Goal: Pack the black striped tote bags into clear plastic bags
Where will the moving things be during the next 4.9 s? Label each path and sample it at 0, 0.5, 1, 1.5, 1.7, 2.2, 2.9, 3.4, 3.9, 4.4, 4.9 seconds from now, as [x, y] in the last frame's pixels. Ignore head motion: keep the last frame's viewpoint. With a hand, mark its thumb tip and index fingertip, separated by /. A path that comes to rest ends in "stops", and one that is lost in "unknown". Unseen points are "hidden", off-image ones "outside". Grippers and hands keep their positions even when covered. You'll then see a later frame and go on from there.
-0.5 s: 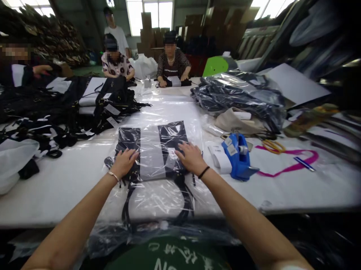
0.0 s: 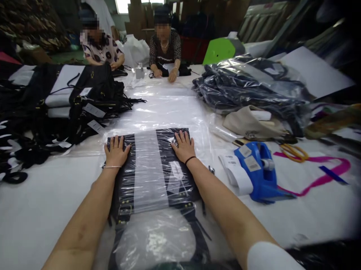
black tote bag with white stripe: [149, 170] [149, 168] [146, 186] [146, 186] [147, 189] [148, 176] [142, 168] [144, 176] stops
clear plastic bag: [152, 193] [152, 201] [149, 231] [150, 243] outside [153, 196] [147, 196] [142, 215] [154, 233] stops
white barcode label sheet: [235, 173] [235, 173] [235, 173] [235, 173] [235, 173] [235, 173] [235, 173] [235, 173] [236, 169] [235, 171] [226, 178]
left hand: [129, 145]/[122, 137] [133, 181]/[135, 167] outside/[150, 261] outside/[143, 260] outside outside/[67, 255] outside unknown
right hand: [172, 143]/[176, 133] [170, 161]/[170, 150] unknown

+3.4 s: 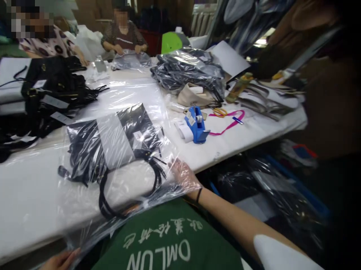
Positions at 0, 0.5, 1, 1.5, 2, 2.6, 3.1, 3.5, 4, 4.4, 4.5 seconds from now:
clear plastic bag: [118, 165] [122, 157] stops
white barcode label sheet: [183, 130] [185, 127] [183, 127] [181, 135] [145, 173] [161, 167] [157, 166] [156, 168] stops
right hand: [175, 174]/[169, 165] [183, 136]/[186, 123] [181, 141]/[180, 131] [185, 139]/[183, 138] [154, 173]/[148, 179] [155, 175]/[154, 178] [154, 179]/[151, 168] [158, 173]/[153, 159] [165, 168]/[158, 163] [163, 171]/[162, 173] [163, 171]/[162, 173]

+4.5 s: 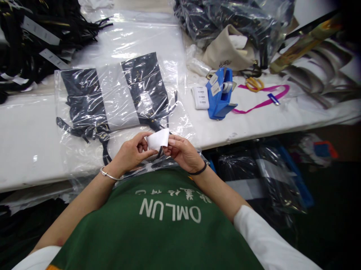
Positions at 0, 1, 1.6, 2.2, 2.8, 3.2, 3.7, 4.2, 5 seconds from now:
white barcode label sheet: [159, 139] [149, 138] [147, 139] [155, 145] [152, 147] [150, 151] stops
left hand: [156, 152]/[152, 135] [149, 143]/[151, 139] [149, 139]/[143, 158] [153, 140]/[150, 144] [150, 138]/[147, 143] [154, 139]/[151, 145] [157, 141]/[155, 147] [156, 140]/[152, 145] [156, 140]/[152, 144]
right hand: [169, 141]/[167, 143] [159, 147]/[156, 134] [163, 146]/[158, 137] [162, 142]/[163, 146] [159, 145]/[159, 145] [159, 144]/[158, 146] [158, 147]/[159, 148] [164, 140]/[163, 144] [164, 140]/[162, 144]

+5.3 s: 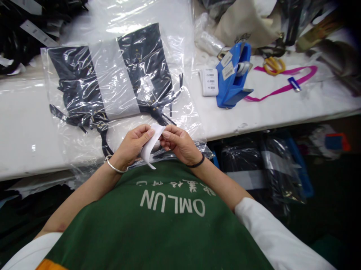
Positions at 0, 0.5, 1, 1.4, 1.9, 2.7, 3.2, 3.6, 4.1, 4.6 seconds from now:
white barcode label sheet: [152, 143] [155, 137] [162, 139] [160, 136] [159, 140] [163, 138] [262, 137] [239, 136] [164, 123] [162, 121]
blank white backing paper: hidden hidden hidden hidden hidden [158, 142] [226, 155] [224, 183] hidden hidden
left hand: [158, 131]/[154, 136] [155, 132]/[153, 133] [153, 128]/[157, 133] [159, 134]/[158, 136] [151, 130]/[157, 134] [159, 132]/[158, 135] [202, 142]/[195, 146] [206, 142]/[201, 137] [163, 119]/[161, 125] [160, 118]/[160, 123]
right hand: [164, 133]/[163, 135] [161, 136]/[160, 131] [161, 133]/[160, 127] [163, 133]/[160, 124] [157, 133]/[153, 128] [161, 137]/[161, 128] [279, 141]/[280, 135] [271, 140]/[262, 121] [180, 115]/[176, 101] [167, 131]/[174, 105]

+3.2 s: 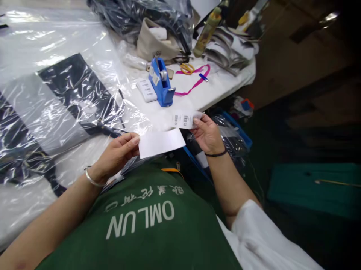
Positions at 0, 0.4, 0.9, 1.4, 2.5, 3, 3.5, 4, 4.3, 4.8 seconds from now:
white barcode label sheet: [187, 120] [169, 125] [111, 137] [109, 136] [125, 136] [119, 133] [129, 115] [147, 90] stops
blank white backing paper: [161, 143] [175, 165] hidden hidden hidden hidden hidden hidden hidden hidden
small barcode sticker: hidden hidden hidden hidden hidden hidden [132, 122] [159, 100] [146, 98] [9, 96]
left hand: [141, 141]/[142, 145] [147, 139]/[148, 137] [102, 135]/[107, 140] [101, 135]/[106, 138] [106, 133]/[120, 142] [116, 130]/[121, 130] [132, 111]/[133, 116] [147, 82]/[147, 92] [114, 94]/[116, 96] [33, 130]/[19, 120]
right hand: [193, 119]/[194, 115] [182, 121]/[176, 110] [115, 126]/[113, 115] [110, 144]/[112, 119] [121, 131]/[122, 120] [124, 137]/[121, 124] [136, 120]/[137, 119] [161, 96]/[163, 97] [147, 97]/[150, 93] outside/[7, 89]

